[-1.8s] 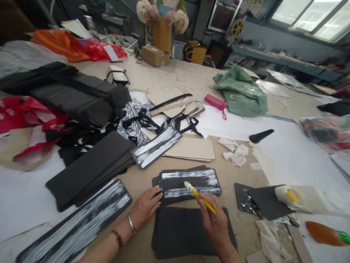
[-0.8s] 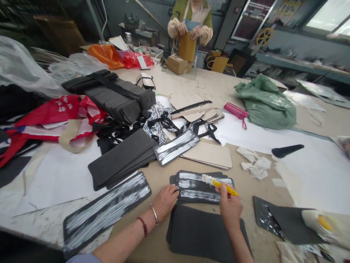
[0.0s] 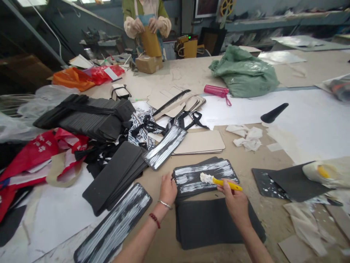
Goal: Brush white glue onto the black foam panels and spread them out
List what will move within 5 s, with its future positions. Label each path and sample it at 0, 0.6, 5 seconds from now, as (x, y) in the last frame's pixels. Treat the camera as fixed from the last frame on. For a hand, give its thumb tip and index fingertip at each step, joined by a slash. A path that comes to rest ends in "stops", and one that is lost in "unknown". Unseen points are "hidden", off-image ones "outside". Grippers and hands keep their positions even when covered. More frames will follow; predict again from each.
yellow-handled glue brush: (221, 183) (222, 183) (301, 204)
black foam panel: (206, 178) (205, 178) (213, 117)
left hand: (172, 181)/(175, 174) (174, 169)/(176, 171) (190, 231)/(184, 205)
right hand: (224, 181)/(222, 181) (226, 181)/(223, 181) (317, 208)/(314, 207)

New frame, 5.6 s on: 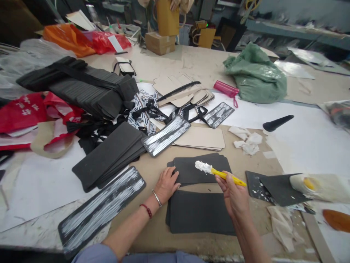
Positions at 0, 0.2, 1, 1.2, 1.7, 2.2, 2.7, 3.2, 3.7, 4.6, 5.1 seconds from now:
yellow-handled glue brush: (220, 174) (199, 165) (233, 164) (246, 167) (201, 181) (236, 185) (257, 183) (236, 172) (191, 171) (200, 170) (234, 171)
left hand: (178, 183)/(179, 173) (178, 183)/(179, 176) (177, 182)/(180, 175) (178, 182)/(180, 175) (168, 176)/(176, 171) (175, 181)/(178, 176) stops
right hand: (227, 174)/(224, 173) (204, 164)/(202, 164) (237, 162)/(234, 164) (250, 164)/(246, 167) (205, 180)/(203, 180) (242, 183)/(237, 184) (260, 183)/(257, 182) (235, 175)/(232, 170) (198, 172)/(194, 171) (204, 171)/(202, 169) (233, 175)/(232, 171)

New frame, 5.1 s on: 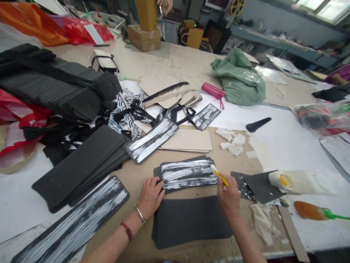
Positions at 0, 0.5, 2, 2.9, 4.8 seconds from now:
yellow-handled glue brush: (220, 176) (207, 184) (211, 185) (206, 181) hidden
black foam panel: (189, 175) (191, 174) (192, 176) (188, 178) (222, 127)
left hand: (161, 190)/(164, 185) (157, 183)/(161, 178) (164, 175)/(164, 179) (163, 177)/(162, 175) unknown
right hand: (219, 181)/(218, 177) (207, 188)/(205, 181) (210, 190)/(208, 183) (208, 184)/(201, 178) unknown

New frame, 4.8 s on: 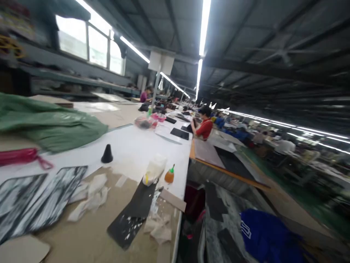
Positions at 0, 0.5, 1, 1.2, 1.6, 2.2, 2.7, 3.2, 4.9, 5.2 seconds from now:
yellow-handled glue brush: hidden hidden outside outside outside outside hidden outside (155, 173) (154, 177)

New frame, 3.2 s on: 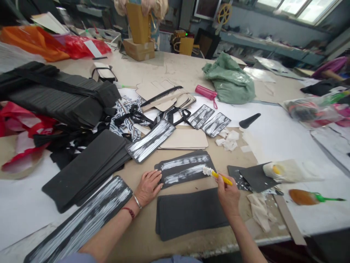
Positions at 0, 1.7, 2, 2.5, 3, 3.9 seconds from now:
yellow-handled glue brush: (217, 176) (301, 175) (297, 177) (343, 200) (214, 180) (227, 172)
right hand: (221, 177)/(218, 176) (309, 176)/(303, 175) (297, 176)/(290, 173) outside/(334, 199) (214, 179)/(210, 177) (230, 170)/(228, 171)

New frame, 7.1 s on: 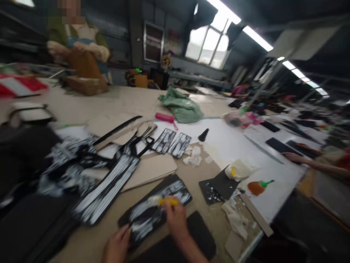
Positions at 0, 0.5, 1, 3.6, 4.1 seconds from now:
yellow-handled glue brush: (164, 202) (196, 203) (188, 196) (241, 169) hidden
black foam panel: (165, 199) (159, 209) (159, 208) (201, 150) (201, 150)
right hand: (168, 203)/(165, 200) (196, 205)/(196, 202) (188, 201)/(187, 197) (240, 169)/(238, 169) unknown

